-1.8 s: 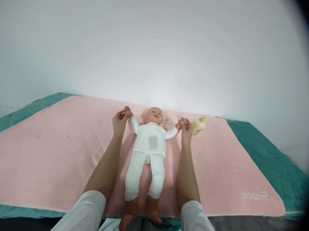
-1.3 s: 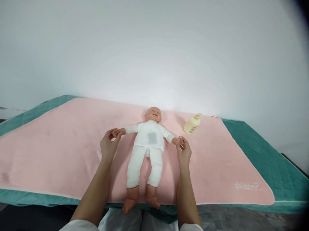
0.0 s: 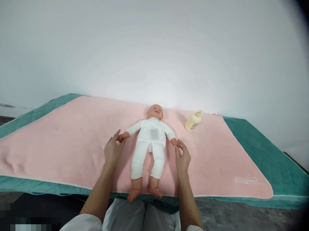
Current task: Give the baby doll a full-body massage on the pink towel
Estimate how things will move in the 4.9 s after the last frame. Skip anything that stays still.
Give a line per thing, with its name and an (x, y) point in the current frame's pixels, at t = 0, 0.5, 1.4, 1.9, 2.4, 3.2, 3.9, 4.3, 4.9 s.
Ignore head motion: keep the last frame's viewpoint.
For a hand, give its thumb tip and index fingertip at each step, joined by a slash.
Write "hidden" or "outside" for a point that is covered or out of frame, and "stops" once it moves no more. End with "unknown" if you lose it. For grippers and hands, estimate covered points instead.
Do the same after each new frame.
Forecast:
left hand: (125, 138)/(120, 131) (130, 117)/(122, 109) (142, 116)/(140, 109) (141, 118)/(141, 112) (140, 114)/(136, 109) (131, 114)/(124, 112) (130, 142)/(126, 137) (130, 142)/(128, 138) (125, 136)/(121, 132)
right hand: (177, 147)/(180, 141) (178, 127)/(184, 121) (168, 119)/(170, 114) (168, 118)/(169, 116) unknown

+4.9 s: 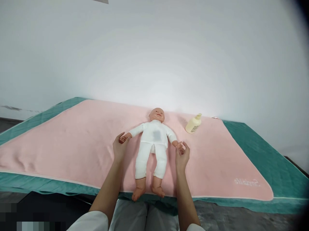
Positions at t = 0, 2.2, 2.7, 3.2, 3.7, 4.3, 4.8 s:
left hand: (129, 137)/(125, 133) (144, 120)/(141, 115) (139, 116)/(135, 113) (135, 117)/(130, 116) (133, 124)/(129, 125) (134, 141)/(130, 135) (134, 142)/(131, 136)

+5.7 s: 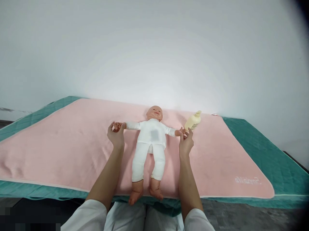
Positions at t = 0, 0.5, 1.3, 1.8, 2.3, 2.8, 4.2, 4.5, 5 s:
left hand: (123, 124)/(115, 121) (138, 114)/(128, 105) (141, 116)/(139, 112) (141, 114)/(136, 107) (131, 116)/(128, 113) (126, 140)/(123, 133) (119, 132)/(115, 126) (117, 132)/(114, 129) (115, 133)/(114, 130)
right hand: (182, 132)/(188, 128) (169, 122)/(173, 114) (165, 123)/(168, 117) (170, 121)/(174, 115) (179, 124)/(184, 122) (177, 146)/(182, 140) (188, 140)/(191, 137) (189, 141)/(191, 138) (190, 141)/(192, 139)

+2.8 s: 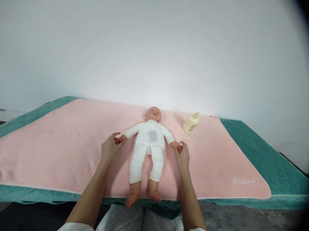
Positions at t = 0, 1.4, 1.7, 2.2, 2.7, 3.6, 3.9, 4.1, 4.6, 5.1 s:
left hand: (124, 141)/(121, 134) (117, 133)/(113, 127) (115, 133)/(111, 129) (113, 133)/(112, 131) (109, 151)/(110, 146) (138, 196)/(131, 182) (126, 197)/(118, 184) (120, 196)/(108, 182) (122, 181)/(114, 170) (137, 159)/(130, 147)
right hand: (176, 147)/(180, 141) (186, 141)/(190, 138) (187, 142)/(190, 139) (189, 142)/(190, 140) (189, 140)/(187, 143) (187, 138)/(190, 138) (188, 137)/(190, 138) (188, 137)/(190, 137) (187, 135)/(186, 133) (171, 135)/(169, 129)

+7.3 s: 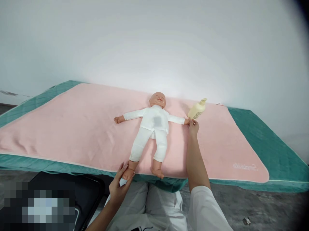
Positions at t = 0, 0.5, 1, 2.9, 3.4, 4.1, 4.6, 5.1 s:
left hand: (131, 175)/(127, 166) (128, 171)/(122, 164) (137, 152)/(131, 142) (135, 152)/(130, 142) (128, 170)/(123, 162) (128, 171)/(125, 165) (129, 164)/(124, 157) (143, 145)/(138, 137)
right hand: (191, 118)/(192, 120) (191, 117)/(193, 116) (177, 120)/(177, 115) (192, 118)/(194, 117) (191, 119)/(192, 120) (190, 119)/(192, 120) (190, 119)/(195, 115) (168, 127)/(166, 124)

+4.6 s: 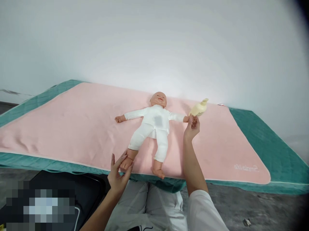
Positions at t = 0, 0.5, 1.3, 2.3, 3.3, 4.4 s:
left hand: (130, 164)/(124, 157) (143, 145)/(139, 137) (148, 137)/(143, 128) (134, 169)/(131, 163) (137, 160)/(132, 150) (145, 135)/(139, 124)
right hand: (191, 119)/(195, 116) (169, 127)/(167, 124) (175, 125)/(175, 119) (191, 122)/(193, 123) (190, 120)/(192, 119) (166, 129)/(166, 124)

